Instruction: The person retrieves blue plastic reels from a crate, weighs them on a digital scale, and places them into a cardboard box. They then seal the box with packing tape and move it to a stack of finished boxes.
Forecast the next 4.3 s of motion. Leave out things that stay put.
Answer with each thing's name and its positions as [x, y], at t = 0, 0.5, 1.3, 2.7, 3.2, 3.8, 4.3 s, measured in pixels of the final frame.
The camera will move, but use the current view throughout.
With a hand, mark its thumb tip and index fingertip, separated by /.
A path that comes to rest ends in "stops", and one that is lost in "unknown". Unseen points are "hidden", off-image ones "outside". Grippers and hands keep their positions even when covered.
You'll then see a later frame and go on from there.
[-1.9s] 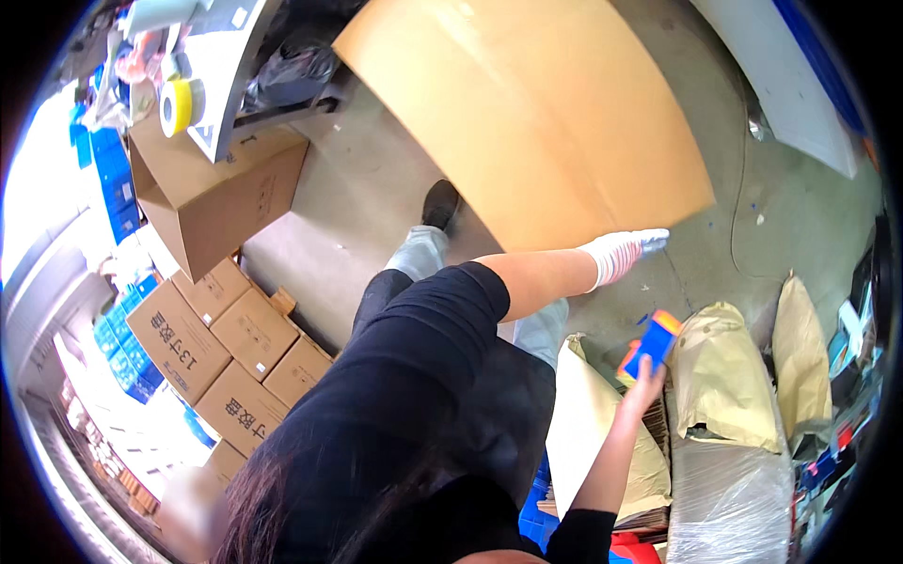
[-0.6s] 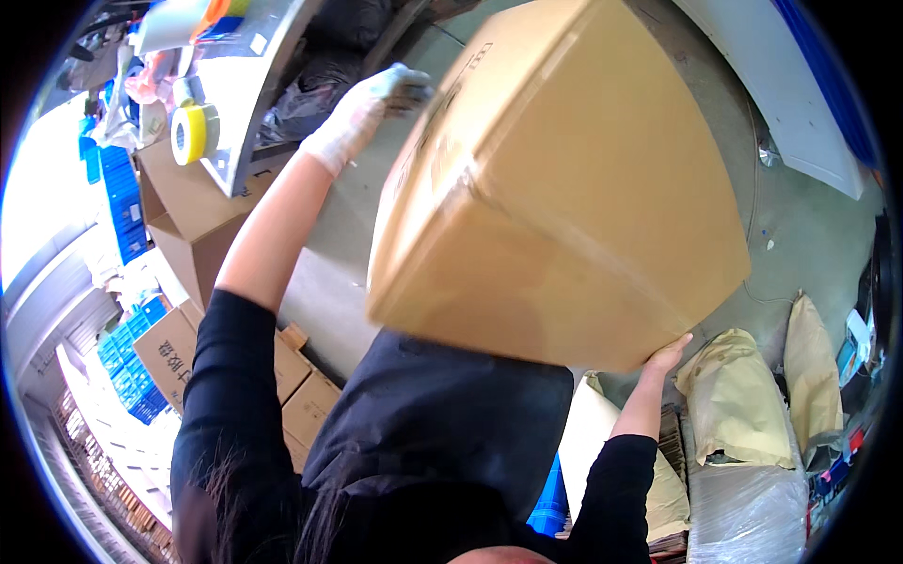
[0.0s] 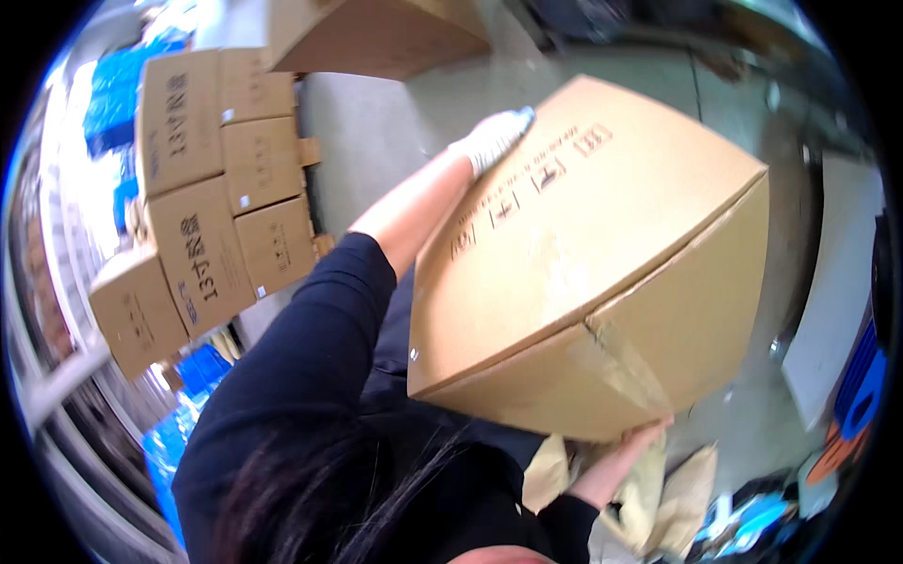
sealed cardboard box: [586, 268] [379, 281] [137, 174] [106, 158] [105, 216] [101, 234] [95, 226]
left hand: [523, 119]/[525, 134] [236, 284]/[262, 277] [118, 270]/[124, 255] [98, 169]/[87, 184] [123, 276]/[130, 265] [107, 284]/[108, 297] [85, 295]/[88, 299]
right hand: [676, 415]/[662, 398] [822, 356]/[788, 324] unknown

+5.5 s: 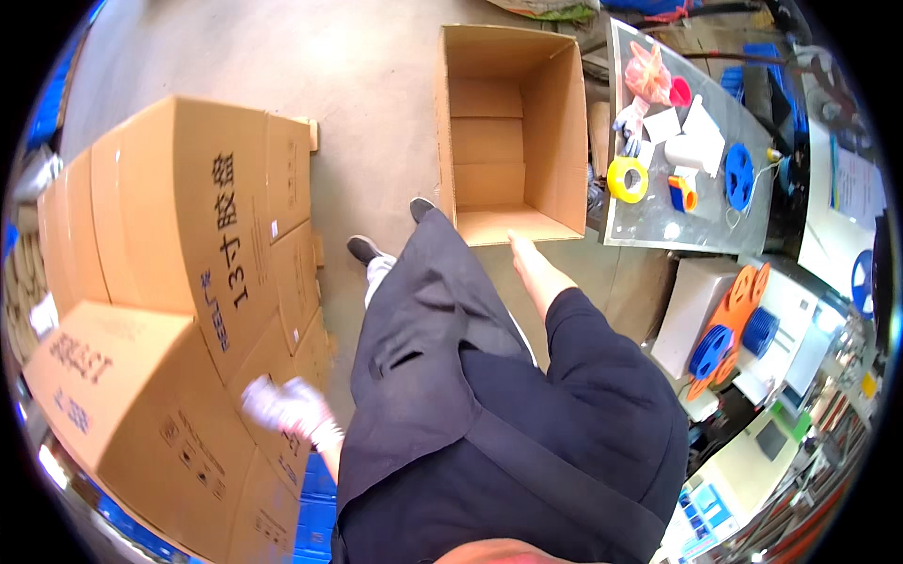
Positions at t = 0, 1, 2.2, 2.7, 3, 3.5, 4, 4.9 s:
open empty cardboard box: [511, 137] [482, 304] [658, 338] [670, 319] [680, 335] stops
stack of blue plastic reels: [710, 352] [710, 352] [710, 352] [710, 352] [710, 352] [699, 356] [715, 382] [733, 394]
left hand: [286, 389]/[265, 381] [398, 281]/[407, 285] [627, 319]/[623, 316] [632, 294]/[626, 282] [612, 346]/[609, 332] [578, 395]/[573, 390] [658, 362]/[656, 348] [798, 406]/[803, 412]
right hand: [504, 229]/[516, 237] [537, 397]/[548, 387] [594, 418]/[605, 414] [606, 422]/[601, 418] [673, 379]/[685, 376] [669, 370]/[677, 355] [729, 378]/[725, 377] [740, 399]/[737, 398]

